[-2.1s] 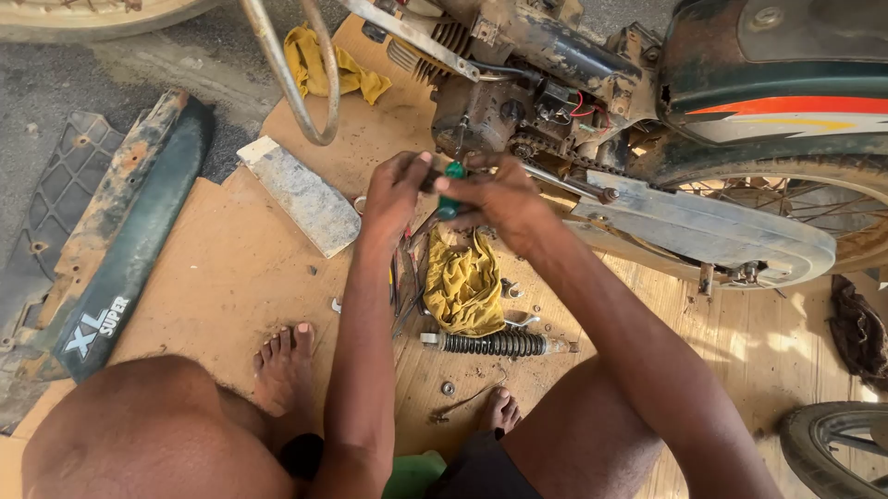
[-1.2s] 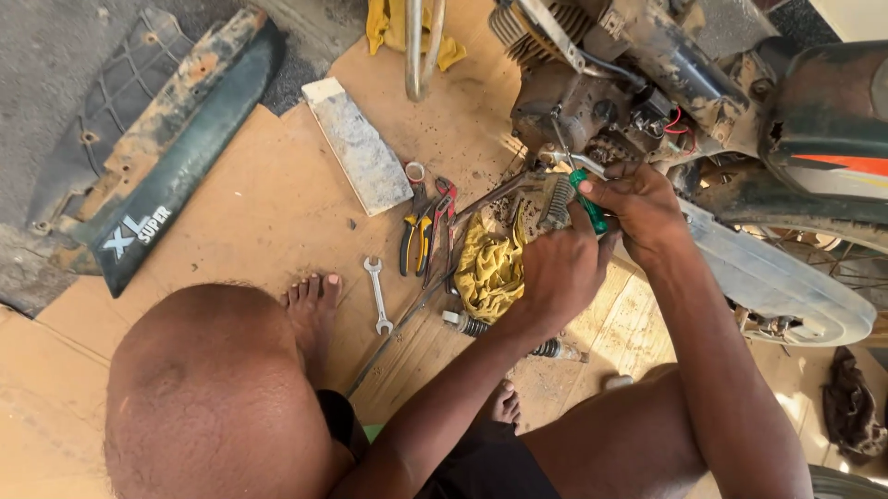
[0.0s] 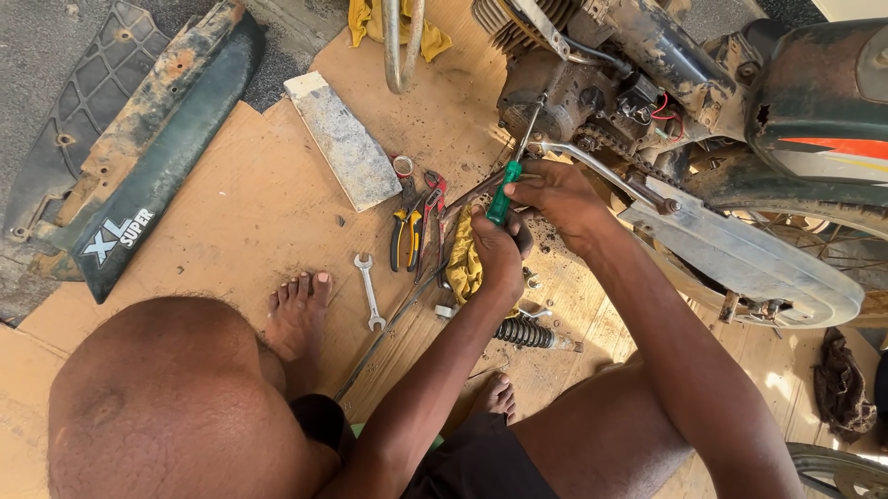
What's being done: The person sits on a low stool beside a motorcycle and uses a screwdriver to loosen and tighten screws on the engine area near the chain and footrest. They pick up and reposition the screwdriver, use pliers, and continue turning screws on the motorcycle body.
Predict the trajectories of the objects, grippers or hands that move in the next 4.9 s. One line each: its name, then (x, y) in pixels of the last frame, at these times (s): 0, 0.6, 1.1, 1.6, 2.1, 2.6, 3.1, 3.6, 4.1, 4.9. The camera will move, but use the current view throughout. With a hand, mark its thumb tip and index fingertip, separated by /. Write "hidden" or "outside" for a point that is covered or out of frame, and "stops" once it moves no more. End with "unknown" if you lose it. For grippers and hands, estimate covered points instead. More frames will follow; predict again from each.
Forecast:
left hand: (478, 205)/(512, 231) (502, 202)/(520, 224) (471, 199)/(502, 207) (492, 176)/(477, 176) (529, 207)/(501, 196) (498, 191)/(527, 232) (484, 198)/(509, 223) (515, 213)/(513, 225) (475, 198)/(491, 248) (495, 198)/(518, 225)
right hand: (508, 192)/(508, 174) (501, 179)/(526, 167) (491, 185)/(525, 167) (505, 188)/(510, 166) (506, 171)/(539, 158) (512, 173)/(524, 160) (510, 167)/(520, 166) (492, 167)/(514, 171) (492, 176)/(490, 170) (505, 175)/(502, 173)

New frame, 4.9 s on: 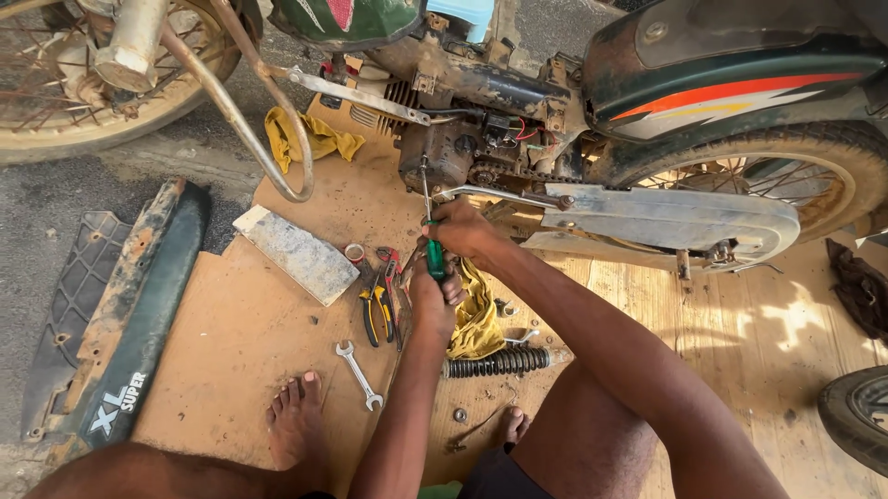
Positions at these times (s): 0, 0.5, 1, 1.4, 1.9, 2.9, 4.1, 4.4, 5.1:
green-handled screwdriver: (431, 222) (425, 222) (428, 223) (427, 228) (430, 224) (432, 227) (572, 247) stops
left hand: (422, 249)/(447, 264) (410, 263)/(440, 280) (424, 259)/(451, 267) (425, 260)/(442, 291) (418, 253)/(447, 264) (419, 254)/(449, 265) (422, 176)/(415, 187) (405, 207)/(404, 226) (414, 178)/(412, 188)
right hand: (421, 228)/(423, 227) (414, 231)/(424, 224) (412, 227)/(439, 213) (424, 230)/(429, 233) (407, 223)/(433, 224) (411, 232)/(438, 218) (550, 259)/(577, 241) stops

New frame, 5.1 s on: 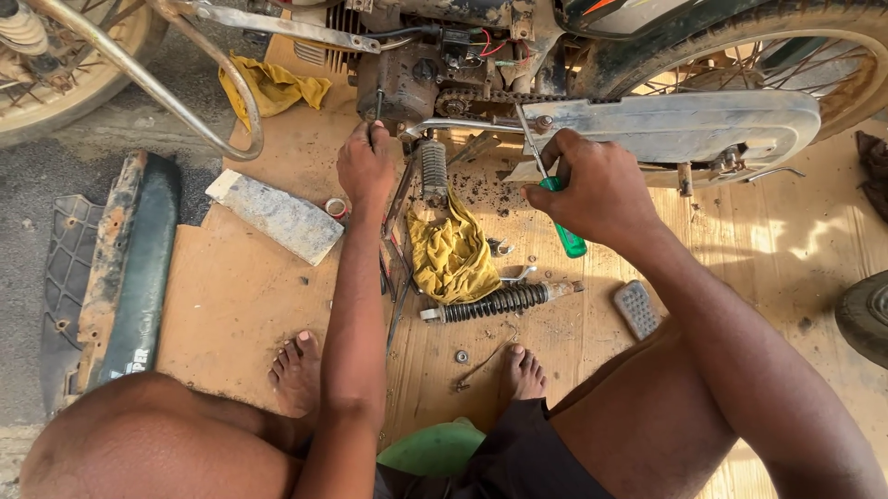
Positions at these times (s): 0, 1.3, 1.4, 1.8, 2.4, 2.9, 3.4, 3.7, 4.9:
green-handled screwdriver: (548, 182) (503, 178) (498, 178) (495, 175) (476, 150) (461, 140) (458, 140) (452, 144) (447, 142)
long metal screw: (379, 107) (352, 242) (352, 238) hidden hidden hidden hidden hidden hidden
left hand: (377, 124)/(379, 136) (356, 239)/(346, 245) (358, 242)/(347, 246) (328, 220)/(327, 240) (469, 176)/(458, 203) (462, 180)/(458, 176) (463, 180)/(460, 178) (458, 185)/(452, 183) (432, 178)/(456, 189)
right hand: (527, 197)/(553, 168) (487, 193)/(510, 166) (484, 194)/(507, 166) (474, 192)/(501, 173) (467, 141)/(469, 158) (451, 131)/(445, 149) (461, 133)/(453, 143) (449, 131)/(444, 138) (437, 147)/(440, 153)

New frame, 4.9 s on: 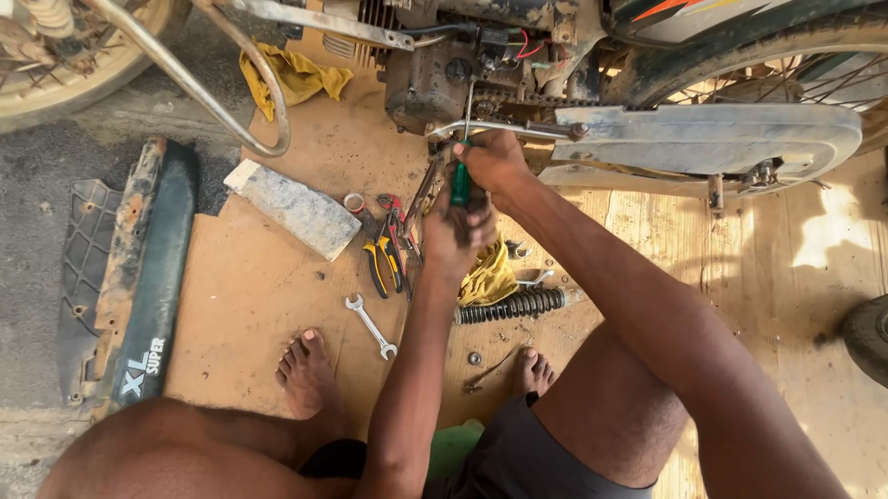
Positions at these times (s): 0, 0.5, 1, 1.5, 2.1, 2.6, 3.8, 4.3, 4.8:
green-handled screwdriver: (463, 144) (465, 142) (477, 152) (474, 160) (469, 175) (453, 171) (461, 162) (462, 162) (470, 159)
left hand: (447, 181)/(472, 193) (453, 173)/(463, 181) (481, 191)/(482, 181) (477, 176)/(486, 188) (472, 192)/(481, 198) (448, 205)/(438, 220) (459, 191)/(458, 220) (444, 189)/(452, 207) (469, 188)/(472, 219)
right hand: (452, 149)/(455, 154) (442, 145)/(460, 173) (468, 150)/(467, 183) (464, 152)/(460, 166) (463, 161)/(455, 171) (452, 158)/(445, 175) (461, 150)/(447, 164) (454, 154)/(441, 162) (478, 156)/(456, 162)

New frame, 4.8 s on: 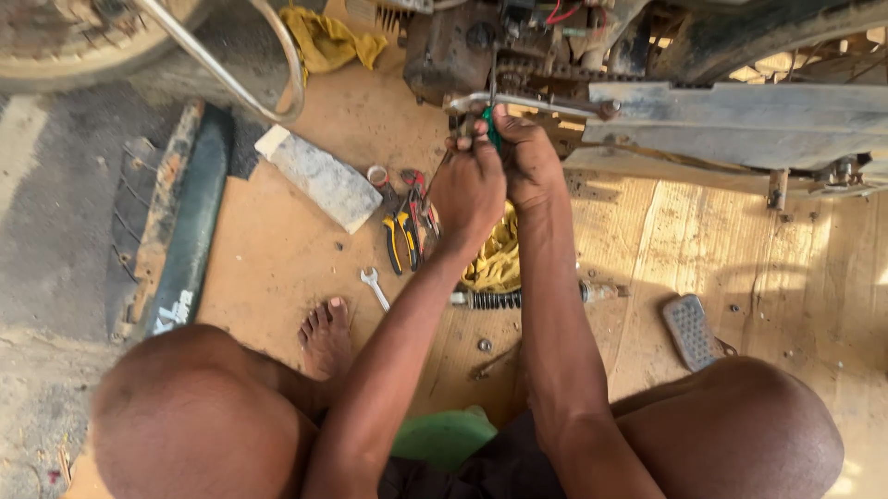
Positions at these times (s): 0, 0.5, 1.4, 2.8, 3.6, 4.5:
left hand: (486, 139)/(491, 176) (498, 148)/(488, 178) (474, 137)/(491, 145) (501, 166)/(482, 177) (462, 148)/(478, 180) (443, 131)/(460, 152)
right hand: (500, 105)/(476, 111) (494, 104)/(472, 110) (468, 107)/(461, 120) (494, 116)/(474, 121) (481, 114)/(463, 122) (467, 103)/(468, 109)

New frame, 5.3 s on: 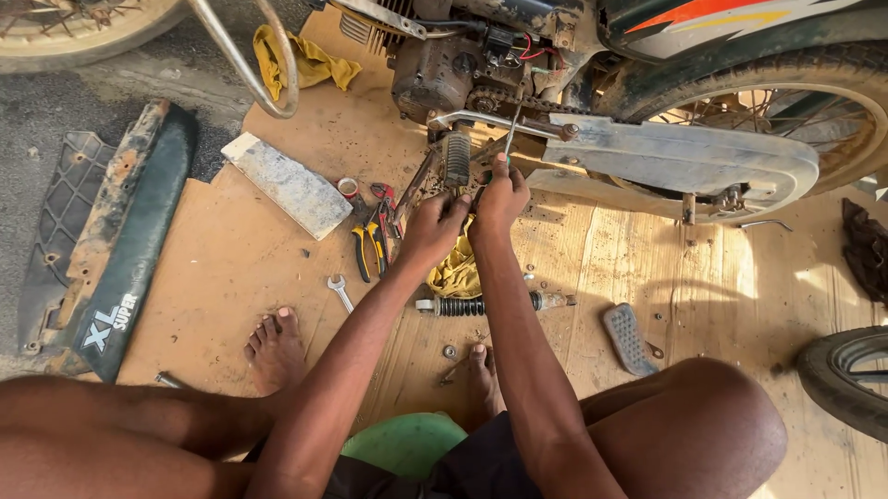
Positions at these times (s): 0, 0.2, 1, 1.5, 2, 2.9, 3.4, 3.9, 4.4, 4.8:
green-handled screwdriver: (506, 158) (506, 156) (515, 154) (521, 156) (529, 160) (597, 131) (578, 111) (561, 100) (571, 103) (558, 87)
left hand: (466, 197)/(465, 214) (479, 200)/(477, 217) (481, 197)/(484, 211) (487, 191)/(486, 212) (492, 182)/(492, 206) (530, 154)/(536, 134) stops
right hand: (503, 157)/(489, 164) (507, 158)/(494, 162) (503, 152)/(512, 176) (520, 156)/(514, 176) (521, 158)/(539, 162) (593, 138)/(607, 124) (578, 117)/(583, 103) (563, 107)/(570, 101) (573, 107)/(579, 101) (559, 93)/(565, 81)

